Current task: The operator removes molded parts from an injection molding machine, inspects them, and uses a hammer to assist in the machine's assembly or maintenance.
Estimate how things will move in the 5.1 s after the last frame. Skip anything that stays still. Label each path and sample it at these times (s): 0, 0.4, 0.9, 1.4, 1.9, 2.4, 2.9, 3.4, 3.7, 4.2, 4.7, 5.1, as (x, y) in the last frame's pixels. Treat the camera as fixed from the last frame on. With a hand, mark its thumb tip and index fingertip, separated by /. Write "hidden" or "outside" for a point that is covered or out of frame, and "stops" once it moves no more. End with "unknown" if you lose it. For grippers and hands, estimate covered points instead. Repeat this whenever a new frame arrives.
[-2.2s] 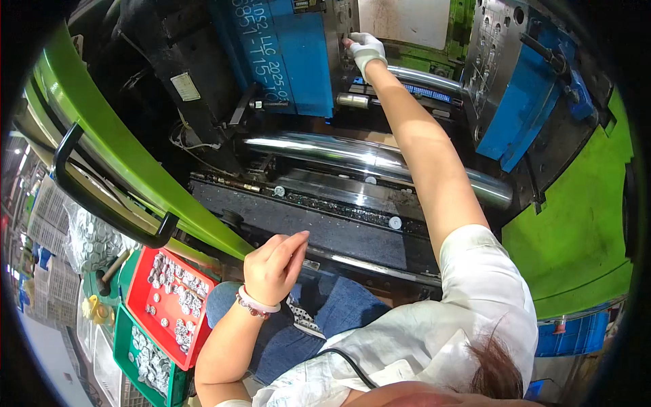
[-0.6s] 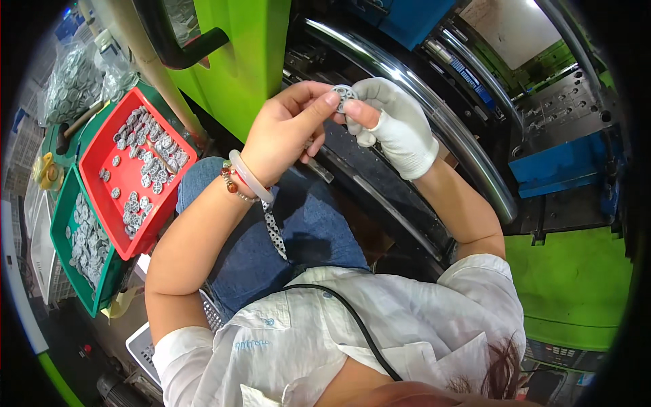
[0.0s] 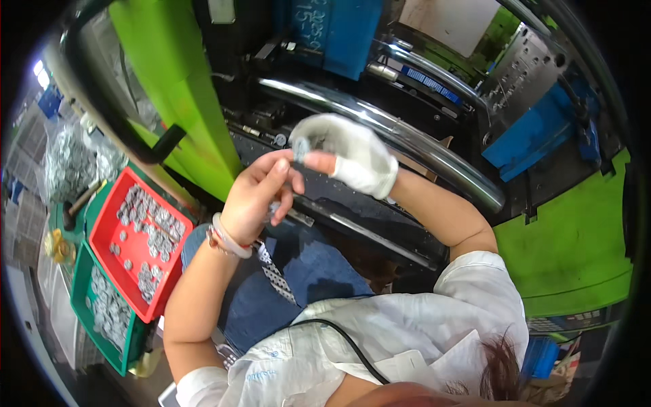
small gray perforated disc: hidden hidden hidden hidden hidden hidden hidden hidden hidden hidden (266, 114) (274, 130)
left hand: (283, 162)/(297, 168) (109, 150)/(91, 130) (134, 144)/(123, 133) (130, 143)/(119, 134) (132, 142)/(119, 131) (132, 141)/(120, 131) (131, 142)/(120, 132) (138, 142)/(123, 124) (155, 210)/(129, 167) (239, 153)/(252, 125) (247, 121)/(270, 135) (260, 130)/(277, 142)
right hand: (314, 152)/(307, 127) (418, 26)/(422, 23) (397, 17)/(398, 13) (396, 14)/(398, 10) (395, 16)/(398, 10) (395, 14)/(399, 9) (394, 12)/(400, 8) (404, 22)/(417, 15) (357, 47)/(351, 29) (280, 191)/(263, 171) (283, 133)/(259, 92) (295, 127)/(264, 113)

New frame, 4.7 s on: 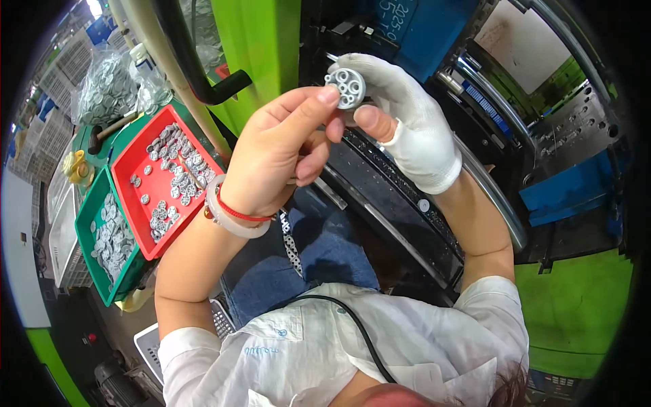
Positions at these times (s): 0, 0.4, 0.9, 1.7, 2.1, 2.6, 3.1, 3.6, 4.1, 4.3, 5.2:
small gray perforated disc: (346, 89) (349, 107) (363, 120) (489, 32) (482, 17) (476, 12) (478, 12) hidden hidden hidden hidden
small gray perforated disc: hidden hidden hidden hidden hidden hidden hidden hidden hidden (297, 127) (287, 106)
left hand: (325, 89)/(341, 110) (335, 102)/(346, 119) (349, 99)/(360, 117) (197, 63)/(180, 53) (184, 72)/(174, 57) unknown
right hand: (363, 113)/(340, 64) (377, 111)/(342, 87) (371, 147)/(353, 93) (487, 29)/(491, 24) (480, 17)/(485, 13) (478, 12)/(480, 9) (479, 13)/(482, 10) (480, 22)/(481, 13) (430, 63)/(418, 37) (292, 161)/(278, 119) (305, 121)/(309, 93)

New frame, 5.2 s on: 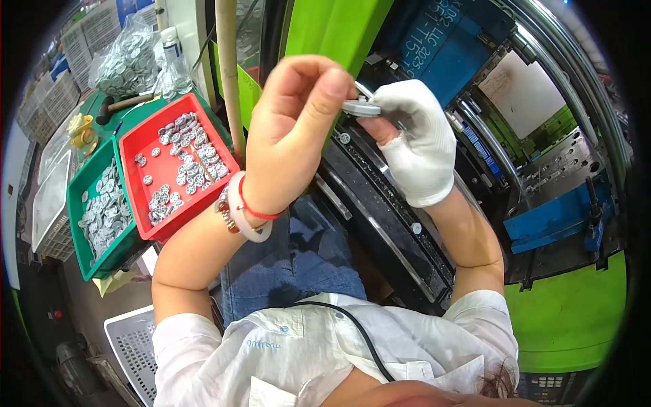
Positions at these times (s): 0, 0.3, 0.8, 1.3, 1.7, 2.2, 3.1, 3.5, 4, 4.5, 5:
small gray perforated disc: (360, 108) (361, 113) (381, 142) (464, 132) (460, 130) (461, 125) (460, 133) (449, 138) (434, 140) (441, 143) (444, 145)
left hand: (334, 78)/(346, 74) (347, 98)/(359, 93) (368, 126)/(347, 111) outside/(476, 331) (471, 406)/(500, 334) (500, 361)/(510, 324) (487, 375)/(488, 363) (473, 399)/(482, 385) (466, 401)/(477, 392) (458, 404)/(475, 396) (447, 366)/(486, 354)
right hand: (360, 124)/(372, 104) (377, 129)/(379, 103) (390, 172)/(382, 112) (479, 152)/(470, 110) (474, 134)/(461, 103) (474, 146)/(466, 111) (474, 148)/(462, 118) (463, 151)/(450, 121) (450, 153)/(438, 122) (456, 155)/(443, 123) (454, 156)/(443, 126)

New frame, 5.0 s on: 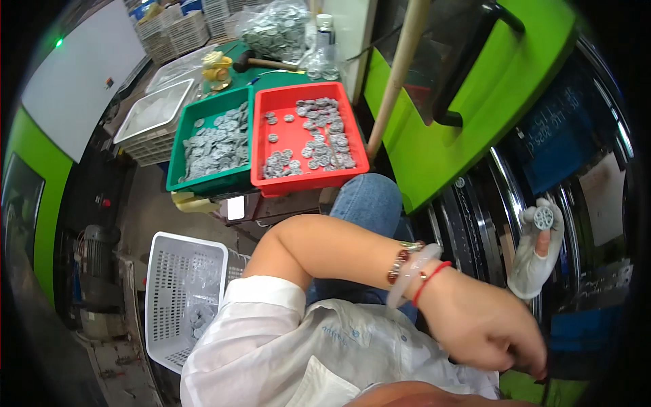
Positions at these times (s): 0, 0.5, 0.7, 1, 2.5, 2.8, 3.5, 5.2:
small gray perforated disc: (543, 218) (556, 211) (561, 213) (565, 213) hidden hidden hidden (603, 149)
left hand: (493, 378)/(517, 384) outside (453, 370)/(476, 368) (424, 300)/(433, 296) unknown
right hand: (547, 229)/(546, 202) (562, 223)/(559, 200) (567, 227)/(564, 203) (567, 230)/(569, 201) unknown

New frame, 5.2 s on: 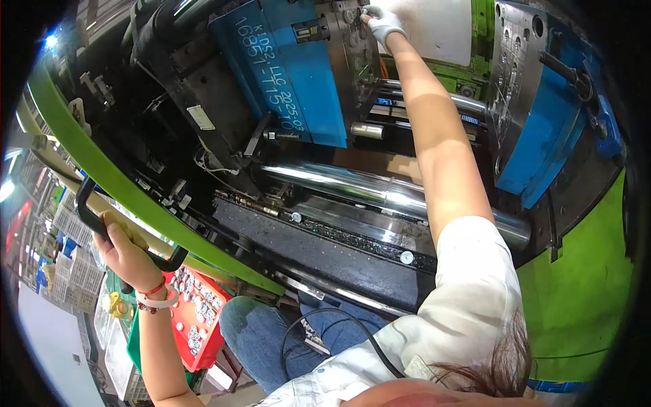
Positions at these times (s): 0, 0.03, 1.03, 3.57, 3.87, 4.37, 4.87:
flat gray round plate with holes: hidden hidden hidden hidden (164, 347) (210, 355) (204, 353)
flat gray round plate with holes: hidden hidden hidden hidden hidden (191, 353) (210, 368)
left hand: (111, 222)/(111, 212) (111, 223)/(111, 213) (112, 218)/(116, 211) (172, 360)/(168, 358) (160, 350)/(162, 349) (187, 354)/(192, 355) (200, 357)/(210, 352)
right hand: (361, 17)/(361, 13) (359, 17)/(359, 13) (361, 28)/(358, 12) (281, 298)/(287, 284) (250, 331)/(243, 320) (211, 355)/(213, 346) (221, 353)/(206, 354)

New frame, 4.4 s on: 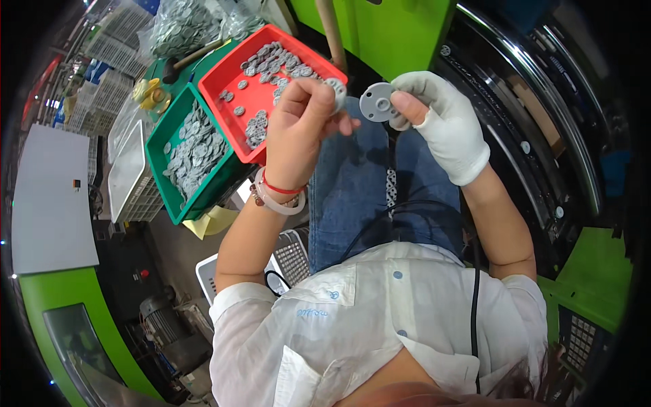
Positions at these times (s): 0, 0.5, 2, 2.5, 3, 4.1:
flat gray round plate with holes: (378, 102) (378, 93) (515, 67) (568, 30) (542, 17) (544, 14)
flat gray round plate with holes: (334, 94) (353, 127) (366, 86) hidden hidden hidden
left hand: (329, 91)/(331, 98) (352, 102)/(370, 101) (367, 37)/(382, 46) unknown
right hand: (392, 99)/(387, 93) (401, 106)/(397, 90) (539, 90)/(510, 36) unknown

